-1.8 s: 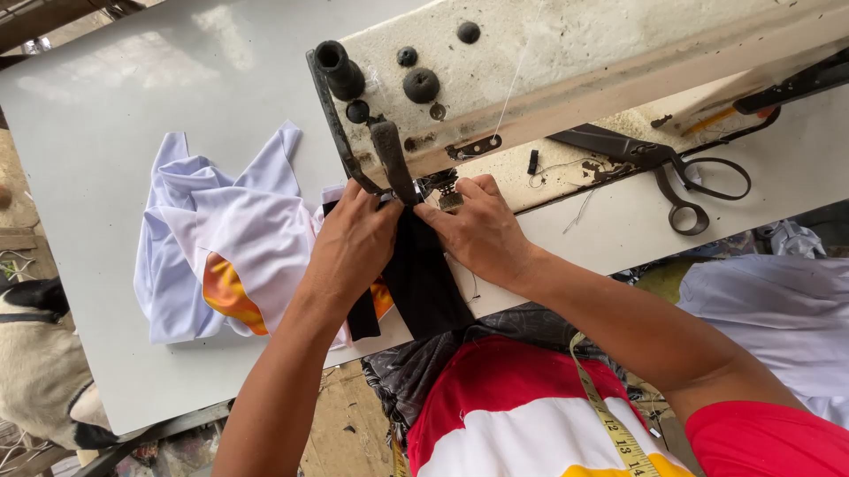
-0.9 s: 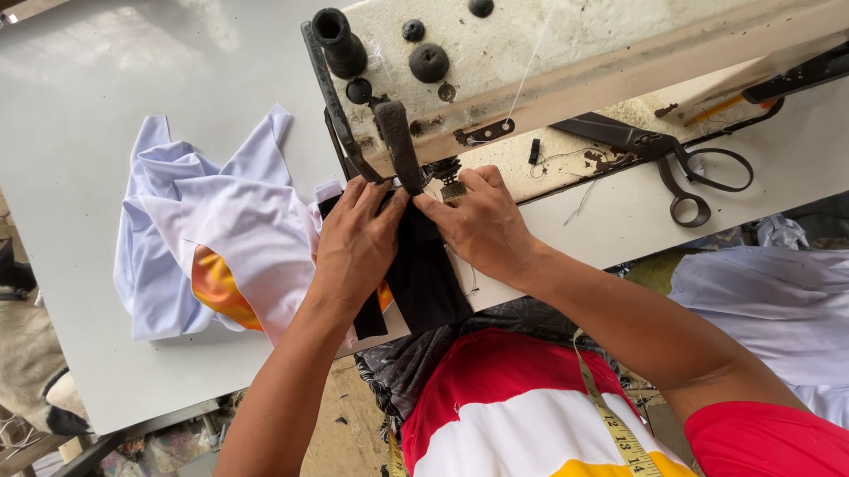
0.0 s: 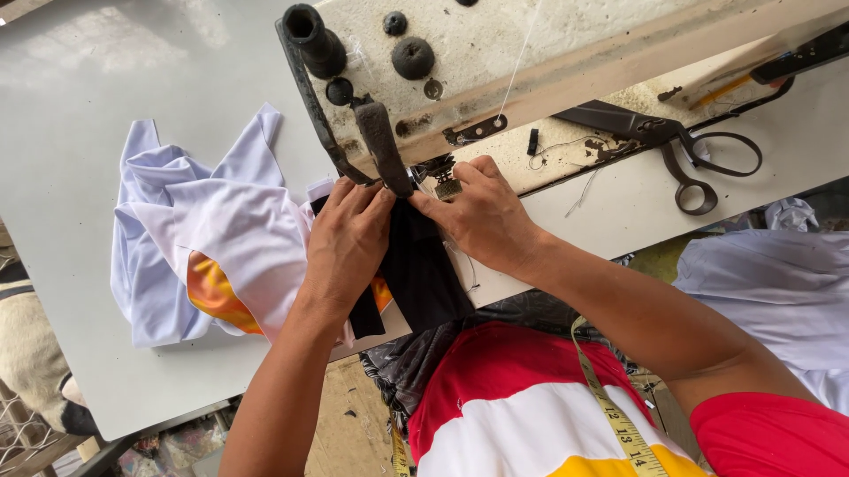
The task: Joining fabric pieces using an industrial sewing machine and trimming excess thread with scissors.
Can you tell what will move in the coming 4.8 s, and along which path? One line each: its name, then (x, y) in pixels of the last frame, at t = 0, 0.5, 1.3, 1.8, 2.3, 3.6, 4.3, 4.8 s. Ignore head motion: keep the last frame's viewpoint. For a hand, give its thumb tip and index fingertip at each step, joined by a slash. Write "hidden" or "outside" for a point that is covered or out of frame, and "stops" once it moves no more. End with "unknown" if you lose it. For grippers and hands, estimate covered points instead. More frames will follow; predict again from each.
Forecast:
left hand: (387, 197)/(396, 189) (396, 196)/(407, 186) (403, 195)/(407, 182) (402, 210)/(404, 197) (399, 213)/(404, 193) stops
right hand: (438, 206)/(412, 193) (437, 207)/(414, 196) (433, 205)/(413, 194) (428, 212)/(410, 199) (450, 217)/(427, 200) (422, 213)/(416, 202) (437, 186)/(437, 166) (421, 210)/(417, 194)

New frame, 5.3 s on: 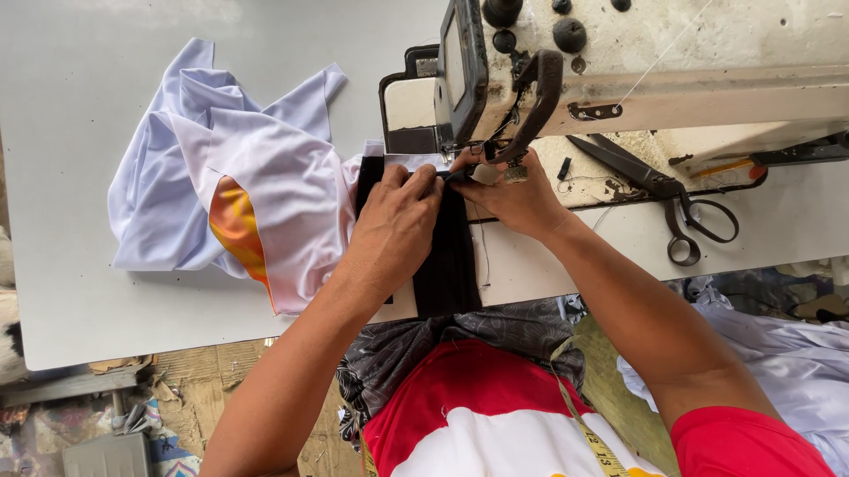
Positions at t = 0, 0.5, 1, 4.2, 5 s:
white and orange garment: (235, 182) (235, 180) (242, 178) (259, 177) (255, 174)
left hand: (431, 207)/(442, 183) (435, 200)/(440, 187) (438, 199)/(445, 187) (426, 225)/(453, 185) (444, 224)/(454, 185)
right hand: (512, 160)/(482, 160) (516, 145)/(482, 138) (523, 146)/(485, 136) (561, 283)/(548, 254) (472, 219)/(465, 179)

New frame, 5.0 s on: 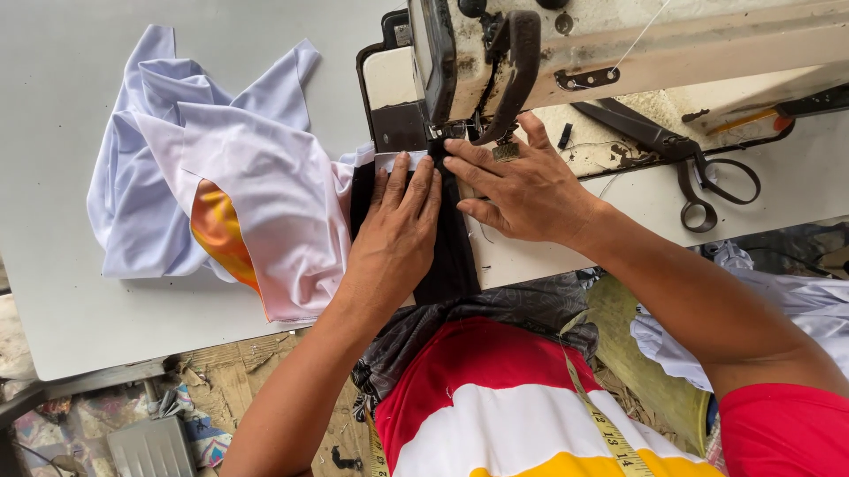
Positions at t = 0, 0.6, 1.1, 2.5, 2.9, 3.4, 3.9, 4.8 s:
left hand: (430, 214)/(436, 172) (427, 210)/(436, 166) (428, 207)/(437, 166) (417, 201)/(432, 159) (409, 193)/(428, 146) (411, 186)/(428, 142) (417, 175)/(429, 135) (415, 180)/(436, 150)
right hand: (457, 208)/(447, 164) (451, 215)/(445, 159) (457, 216)/(447, 159) (459, 209)/(447, 152) (452, 211)/(448, 147) (448, 227)/(450, 163) (450, 234)/(464, 178) (455, 260)/(447, 245)

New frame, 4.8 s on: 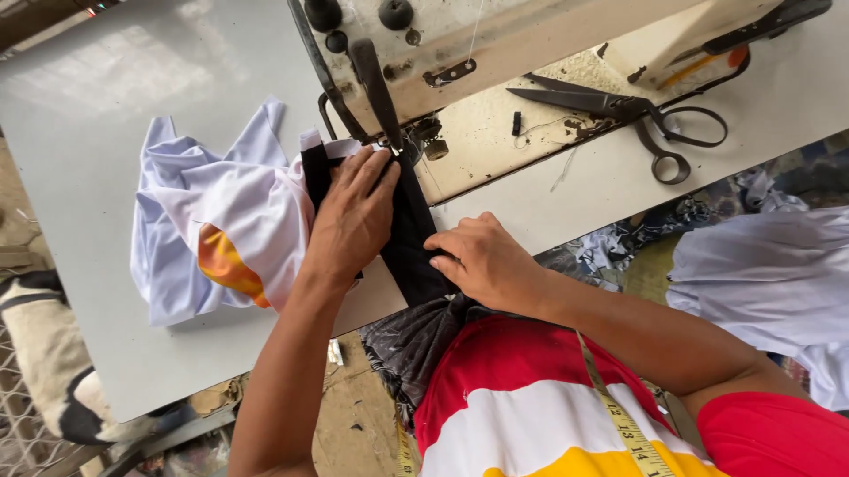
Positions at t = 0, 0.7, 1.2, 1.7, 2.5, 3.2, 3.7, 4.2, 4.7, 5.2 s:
black fabric strip: (414, 238) (400, 260) (409, 243) (402, 234) (418, 243) (415, 243) (412, 241) (412, 243) (415, 243) (386, 220)
left hand: (384, 194)/(397, 163) (390, 198)/(403, 168) (381, 232)/(408, 173) (379, 209)/(404, 165) (383, 232)/(410, 183) (382, 231)/(408, 176) (378, 237)/(402, 171) (386, 224)/(403, 162) (381, 215)/(401, 159) (327, 215)/(332, 167)
right hand: (433, 257)/(424, 245) (406, 255)/(410, 225) (419, 223)/(404, 190) (415, 248)/(412, 199) (433, 270)/(435, 223) (428, 275)/(427, 219) (415, 267)/(430, 218) (417, 253)/(428, 212) (423, 248)/(426, 207) unknown

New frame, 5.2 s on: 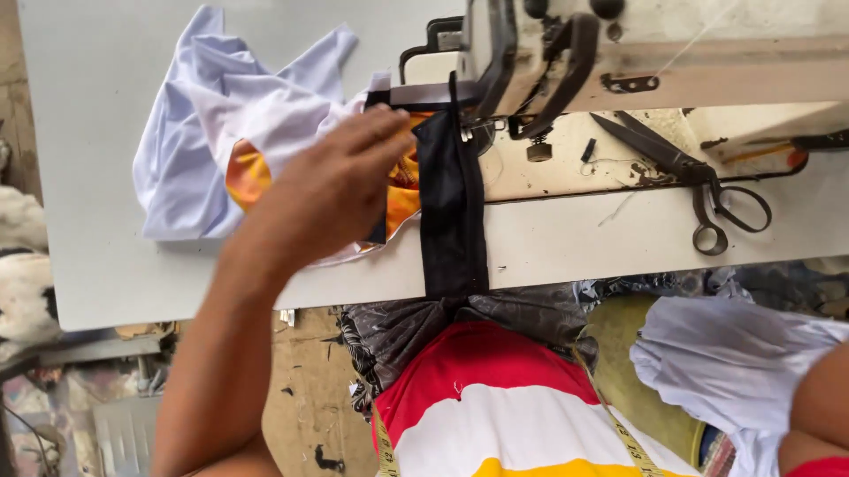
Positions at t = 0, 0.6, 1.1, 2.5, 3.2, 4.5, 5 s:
black fabric strip: (452, 212) (456, 251) (463, 274) (466, 288) (468, 252) (464, 245) (468, 244)
large black scissors: (692, 172) (692, 172) (692, 172) (692, 172) (692, 172) (669, 239) (554, 306)
left hand: (393, 186)/(416, 139) (381, 326)/(381, 307) (373, 273)/(387, 249) (462, 343)/(475, 324) (452, 296)/(442, 255) (433, 260)/(429, 268) (458, 284)/(456, 284)

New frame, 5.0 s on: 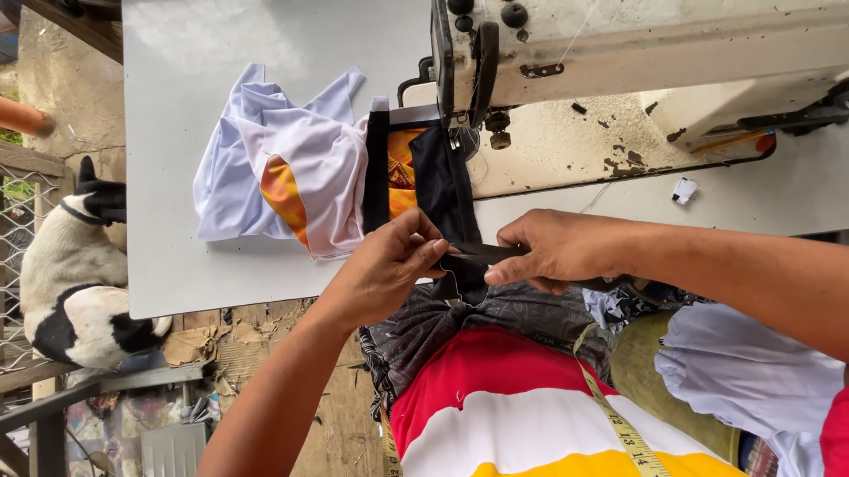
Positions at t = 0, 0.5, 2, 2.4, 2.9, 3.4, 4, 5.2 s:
black fabric strip: (448, 205) (447, 208) (411, 289) (419, 266) (476, 275) (579, 229) (573, 226) (571, 225)
white and orange garment: (291, 167) (291, 167) (291, 167) (291, 167) (296, 160) (295, 151) (292, 143) (299, 136)
large black scissors: (531, 260) (527, 263) (679, 158) stops
left hand: (444, 240)/(445, 246) (443, 244)/(446, 248) (367, 438)/(369, 378) (398, 423)/(411, 364) (358, 214)/(378, 205) (377, 204)/(388, 203) (395, 195)/(408, 188) (409, 173)/(409, 160)
right hand: (489, 280)/(520, 281) (486, 276)/(518, 284) (391, 437)/(384, 419) (412, 418)/(410, 406) (612, 295)/(609, 281) (749, 197)/(752, 202) (703, 194)/(711, 194) (691, 202)/(698, 195)

